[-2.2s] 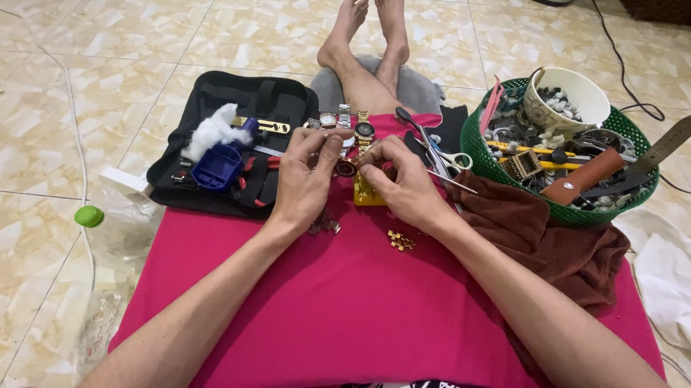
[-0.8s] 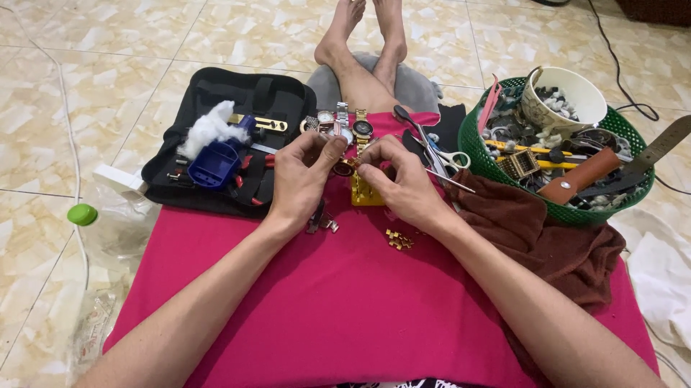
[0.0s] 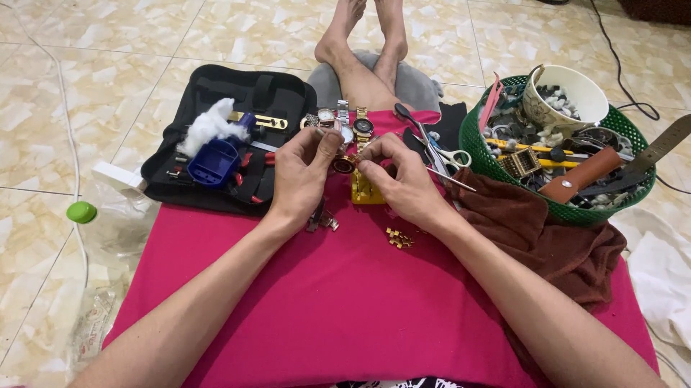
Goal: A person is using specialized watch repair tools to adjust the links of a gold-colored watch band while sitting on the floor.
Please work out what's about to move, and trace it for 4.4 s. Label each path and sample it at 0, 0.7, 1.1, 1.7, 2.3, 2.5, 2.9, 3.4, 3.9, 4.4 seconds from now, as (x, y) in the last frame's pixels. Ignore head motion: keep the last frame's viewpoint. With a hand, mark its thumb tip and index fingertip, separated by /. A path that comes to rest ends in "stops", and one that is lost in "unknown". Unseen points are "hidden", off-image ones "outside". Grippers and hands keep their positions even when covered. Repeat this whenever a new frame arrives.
gold watch with dark dial: (343, 165) (345, 164) (340, 171) (347, 159) (350, 159) (352, 159) (348, 155) (347, 155) (344, 158) (328, 165)
thin metal pin punch: (327, 131) (332, 135) (329, 132) (341, 135) (345, 131) (347, 130) (346, 129) (348, 131) (349, 132) (353, 139)
left hand: (340, 133)/(345, 140) (347, 136)/(353, 147) (345, 139)/(336, 131) (354, 166)/(342, 104) (358, 167)/(331, 100) (359, 166)/(341, 111) (354, 158)/(336, 109) (351, 157)/(339, 106) (351, 158)/(345, 109) (352, 158)/(355, 115)
right hand: (364, 165)/(359, 164) (364, 166)/(360, 163) (360, 169)/(356, 165) (366, 160)/(361, 162) (369, 158)/(362, 163) (370, 159)/(362, 161) (364, 165)/(360, 147) (359, 169)/(356, 150) (358, 169)/(357, 154) (354, 207)/(362, 147)

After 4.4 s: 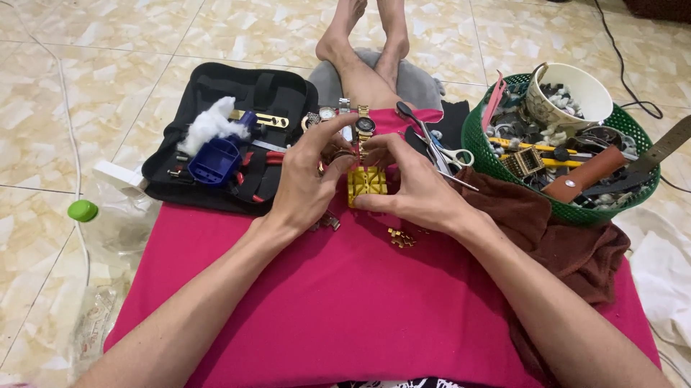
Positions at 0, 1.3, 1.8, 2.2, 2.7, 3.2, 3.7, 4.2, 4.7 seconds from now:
small watchmaker's hammer: (439, 172) (409, 147) (408, 144) (408, 146) (408, 145) (407, 150) stops
thin metal pin punch: (355, 137) (357, 140) (355, 142) (355, 146) (354, 147) stops
left hand: (354, 156)/(358, 112) (343, 171)/(364, 119) (341, 175)/(362, 121) (342, 178)/(366, 127) (340, 176)/(364, 126) (339, 180)/(365, 128) (336, 182)/(364, 131) (342, 175)/(360, 129) (340, 178)/(356, 130)
right hand: (356, 205)/(364, 145) (416, 151)/(401, 140) (415, 149)/(402, 140) (414, 149)/(401, 141) (413, 149)/(400, 141) (411, 151)/(399, 144) stops

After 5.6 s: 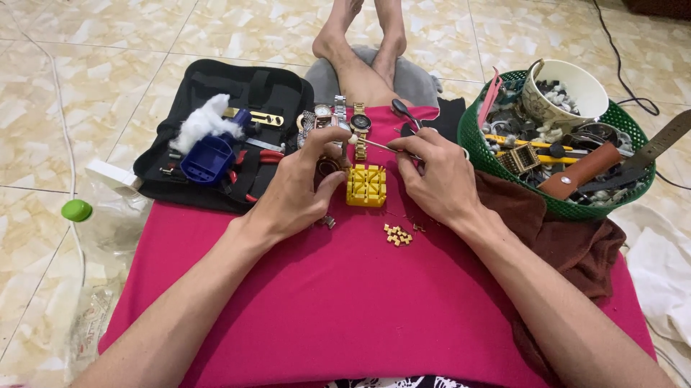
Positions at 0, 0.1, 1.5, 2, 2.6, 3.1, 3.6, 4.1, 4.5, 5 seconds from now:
gold watch with dark dial: (328, 168) (328, 169) (317, 171) (317, 175) (317, 176) (317, 176) (316, 177) (317, 174) (313, 161) (332, 164)
small watchmaker's hammer: (397, 153) (397, 153) (403, 144) (407, 145) (410, 136) (398, 149) (411, 135) (405, 142) (408, 163) (429, 166)
thin metal pin punch: (344, 151) (345, 151) (344, 152) (345, 155) (345, 156) (345, 157) (345, 160) (342, 157) (318, 133) (325, 141)
left hand: (339, 174)/(351, 132) (339, 172)/(355, 132) (344, 166)/(350, 159) (343, 168)/(350, 162) (343, 169)/(351, 162) (342, 170)/(351, 163) (343, 173)/(349, 167) (342, 170)/(346, 163) (331, 149)/(335, 151) (344, 150)/(348, 146)
right hand: (401, 155)/(391, 148) (402, 154)/(391, 148) (405, 140)/(392, 140) (409, 140)/(397, 139) (415, 133)/(402, 131) (401, 148)/(390, 147) (414, 134)/(397, 132) (409, 143)/(403, 142) (389, 159)/(383, 153) (352, 167)/(351, 164)

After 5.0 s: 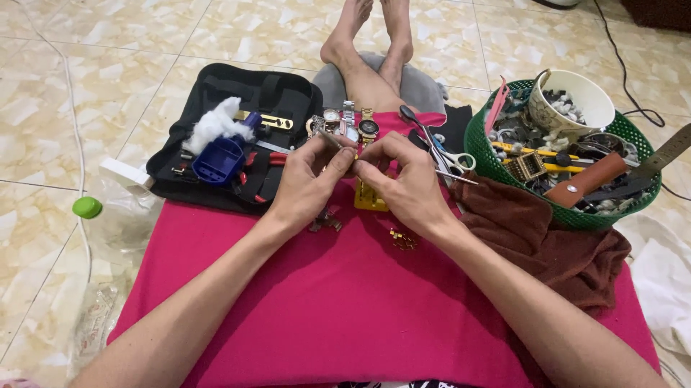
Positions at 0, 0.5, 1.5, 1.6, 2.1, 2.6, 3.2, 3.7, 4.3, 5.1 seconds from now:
gold watch with dark dial: (339, 165) (344, 167) (352, 167) (351, 167) (351, 166) (349, 168) (354, 163) (334, 160) (346, 162) (351, 165)
yellow watch band holder block: (373, 194) (373, 194) (373, 194) (373, 194) (373, 194) (373, 194) (368, 190) (358, 193) (358, 193) (363, 201)
left hand: (351, 151)/(355, 148) (358, 162)/(360, 150) (353, 154)/(354, 160) (353, 152)/(352, 160) (355, 145)/(360, 148) (344, 136)/(347, 151) (356, 155)/(360, 151) (332, 139)/(339, 144) (343, 140)/(348, 138) (351, 144)/(353, 143)
right hand: (358, 168)/(357, 165) (361, 172)/(358, 169) (361, 170)/(359, 167) (360, 170)/(357, 167) (360, 170)/(360, 170) (362, 173)/(362, 173) (361, 168)/(361, 166) (361, 172)/(361, 171) (362, 160)/(358, 160) (365, 156)/(359, 157)

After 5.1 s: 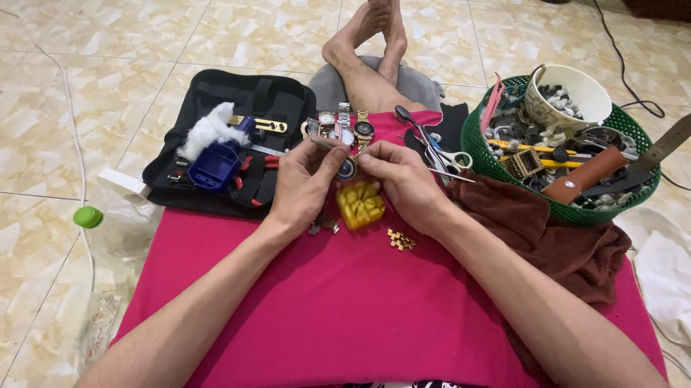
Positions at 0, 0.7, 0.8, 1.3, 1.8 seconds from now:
left hand: (346, 148)/(348, 147) (344, 142)/(348, 143) (343, 143)/(353, 144) (326, 165)/(347, 146) (354, 164)/(361, 154)
right hand: (360, 159)/(355, 161) (368, 153)/(362, 156) (370, 150)/(364, 152) (374, 153)/(370, 152) (368, 156)/(363, 154)

